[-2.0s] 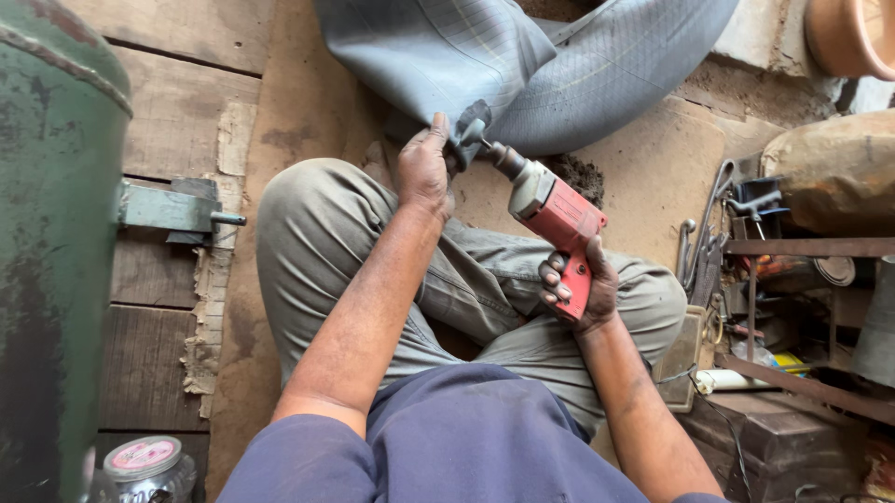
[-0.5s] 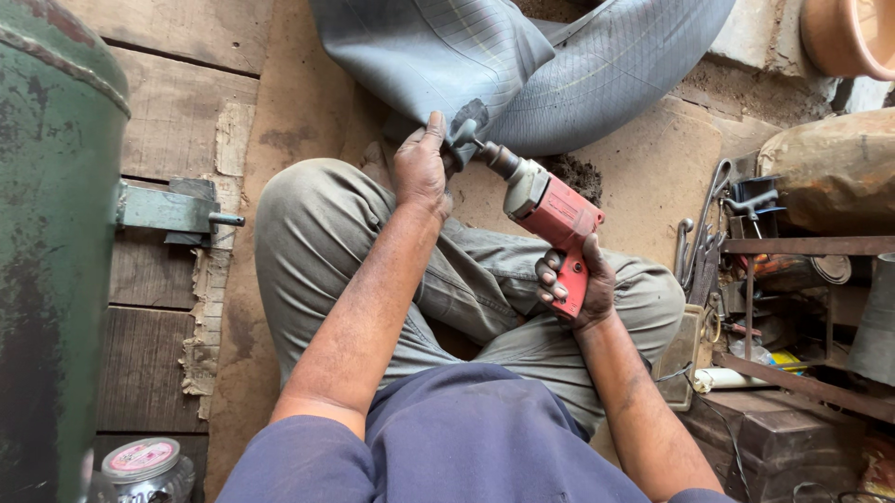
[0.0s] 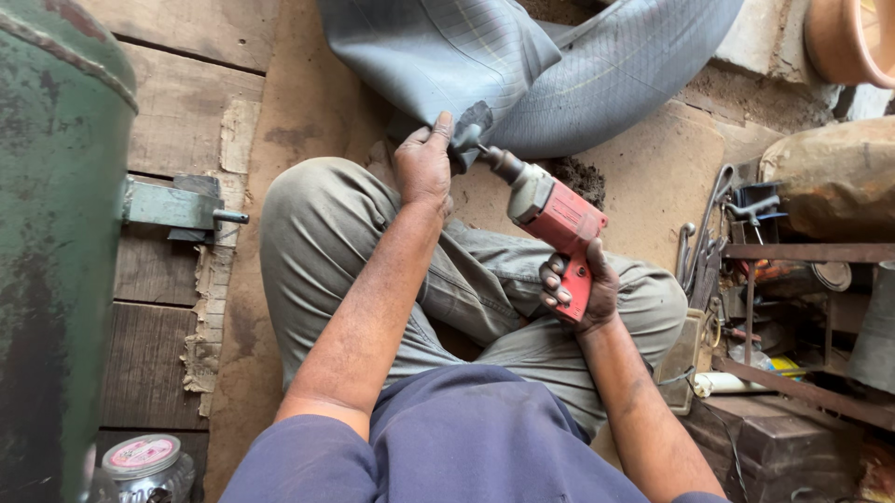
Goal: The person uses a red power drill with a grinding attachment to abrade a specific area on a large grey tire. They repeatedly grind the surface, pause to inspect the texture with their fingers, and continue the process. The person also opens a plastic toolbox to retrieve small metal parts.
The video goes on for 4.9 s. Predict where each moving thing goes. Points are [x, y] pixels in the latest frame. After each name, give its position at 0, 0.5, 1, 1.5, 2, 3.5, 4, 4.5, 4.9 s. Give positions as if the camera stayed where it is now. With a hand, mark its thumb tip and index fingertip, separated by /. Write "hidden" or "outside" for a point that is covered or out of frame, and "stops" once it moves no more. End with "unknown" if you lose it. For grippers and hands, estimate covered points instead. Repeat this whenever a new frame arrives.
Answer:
red power drill with grinding attachment: [561, 218] [561, 221] [559, 215] [557, 212] [559, 208] [579, 190] [573, 187] [564, 185] [565, 185]
left hand: [446, 115]/[457, 127] [440, 111]/[458, 129] [438, 111]/[458, 125] [437, 109]/[457, 121] [440, 107]/[453, 117] [431, 98]/[447, 123] stops
right hand: [604, 243]/[560, 265] [603, 245]/[560, 268] [601, 240]/[556, 263] [600, 236]/[557, 259] [602, 227]/[559, 254] [625, 210]/[582, 238] [618, 205]/[574, 231] [607, 203]/[566, 233] [608, 204]/[565, 231]

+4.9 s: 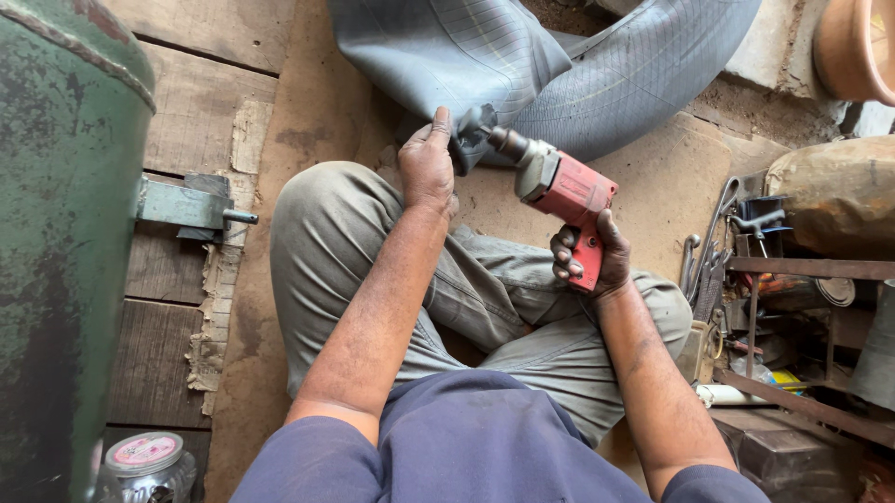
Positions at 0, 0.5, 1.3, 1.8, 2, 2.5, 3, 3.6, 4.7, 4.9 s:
red power drill with grinding attachment: [571, 191] [574, 187] [582, 187] [582, 202] [579, 199] [570, 203] [569, 206] [576, 219] [563, 219] [561, 217]
left hand: [441, 107]/[461, 119] [440, 111]/[458, 121] [445, 101]/[475, 110] [435, 103]/[465, 104] [433, 103]/[464, 107] [438, 105]/[478, 110] [438, 105]/[479, 109] [433, 104]/[476, 110] [442, 108]/[486, 113] [444, 108]/[484, 115]
right hand: [614, 211]/[570, 237] [614, 211]/[570, 233] [622, 211]/[577, 231] [622, 231]/[575, 248] [617, 229]/[573, 247] [610, 233]/[566, 250] [610, 237]/[565, 251] [617, 248]/[571, 265] [603, 250]/[558, 267] [600, 249]/[554, 267]

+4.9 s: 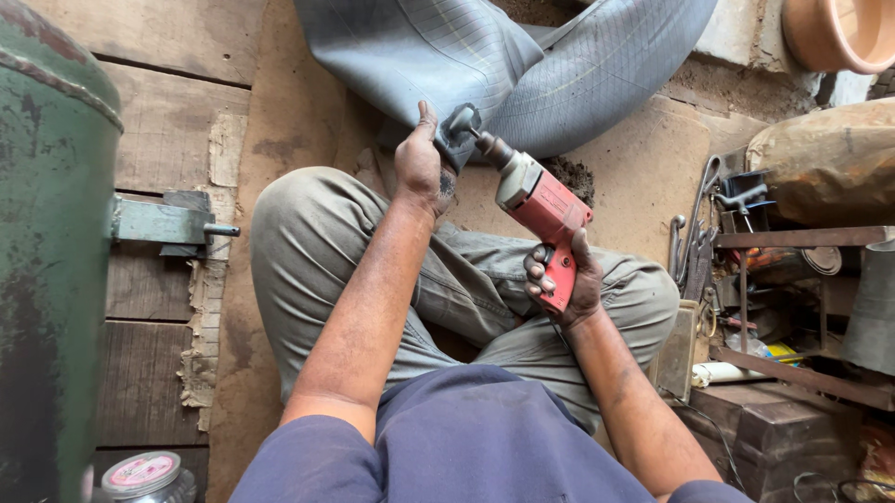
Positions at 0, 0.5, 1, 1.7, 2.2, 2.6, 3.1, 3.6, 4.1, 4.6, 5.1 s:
red power drill with grinding attachment: [545, 204] [553, 201] [565, 212] [589, 199] [604, 147] [598, 138] [612, 141] [610, 140] [608, 146] [689, 150] [655, 215]
large grey rubber tire inner tube: [467, 60] [469, 61] [470, 65] [470, 64] [465, 50] [460, 47] [474, 58] [470, 68] [471, 70] [470, 84] [484, 92]
left hand: [419, 104]/[461, 108] [419, 106]/[467, 107] [420, 109]/[464, 114] [413, 109]/[451, 109] [413, 98]/[432, 100] [406, 75]/[419, 90] [431, 108]/[441, 114] [421, 116]/[431, 122] [421, 116]/[442, 118] [427, 124]/[448, 128] [470, 177]/[461, 169]
right hand: [586, 232]/[542, 254] [593, 228]/[550, 246] [606, 240]/[561, 257] [628, 232]/[583, 237] [643, 196]/[599, 202] [644, 187]/[599, 191] [650, 193]/[608, 198] [649, 197]/[605, 203] [643, 197]/[604, 203] [692, 217]/[672, 201] [637, 265]/[661, 242]

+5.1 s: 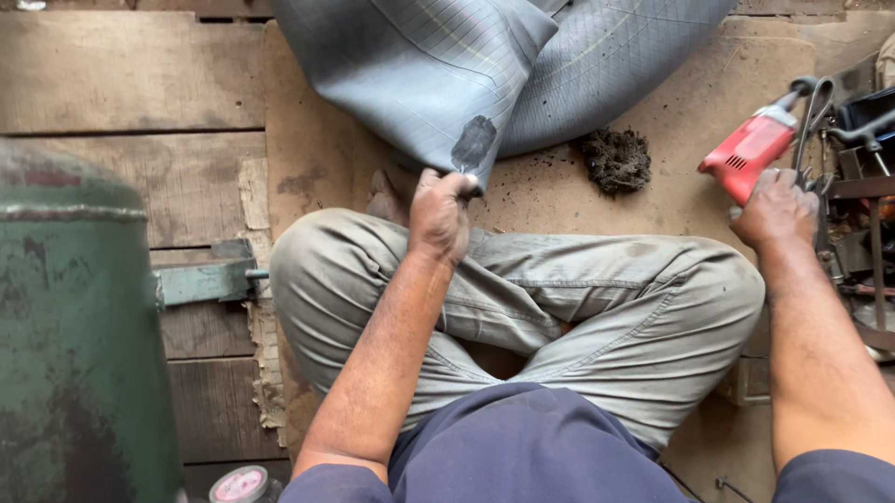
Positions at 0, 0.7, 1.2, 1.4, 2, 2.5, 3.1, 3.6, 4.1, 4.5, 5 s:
red power drill with grinding attachment: [750, 151] [725, 169] stops
large grey rubber tire inner tube: [471, 67] [452, 66] [446, 74] [445, 75] [447, 77] [447, 78] [448, 75] stops
left hand: [470, 175]/[460, 166] [480, 175]/[477, 159] [471, 174]/[472, 163] [471, 173]/[474, 164] [475, 170]/[476, 152] [472, 172]/[473, 160] [477, 174]/[478, 162] [475, 174]/[474, 168] [467, 178]/[463, 172] stops
right hand: [727, 213]/[764, 179] [479, 84]/[493, 130] [471, 82]/[480, 120] [473, 82]/[476, 116] [476, 82]/[472, 111] [476, 80]/[473, 110] [477, 81]/[478, 116] [482, 75]/[479, 113] [480, 76]/[479, 119] stops

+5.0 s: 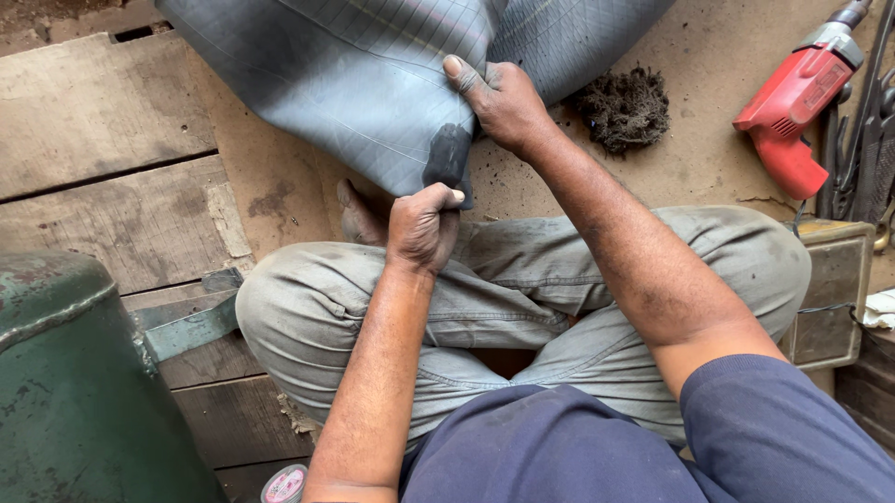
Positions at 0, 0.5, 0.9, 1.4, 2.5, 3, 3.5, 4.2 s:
red power drill with grinding attachment: [797, 101] [797, 101] [797, 101] [797, 101] outside [623, 222] [600, 216] [603, 206]
large grey rubber tire inner tube: [411, 61] [413, 60] [418, 61] [431, 58] [445, 51] [423, 77] [410, 91] [412, 92]
left hand: [455, 193]/[450, 187] [453, 195]/[452, 180] [456, 194]/[453, 186] [388, 158]/[439, 127] [396, 169]/[447, 130] [376, 178]/[420, 148] [369, 188]/[416, 153] [370, 186]/[419, 150]
right hand: [449, 65]/[466, 111] [453, 58]/[458, 104] [458, 62]/[462, 108] [704, 36]/[737, 34] outside [670, 313]/[601, 302] [645, 294]/[579, 300] [643, 283]/[582, 288]

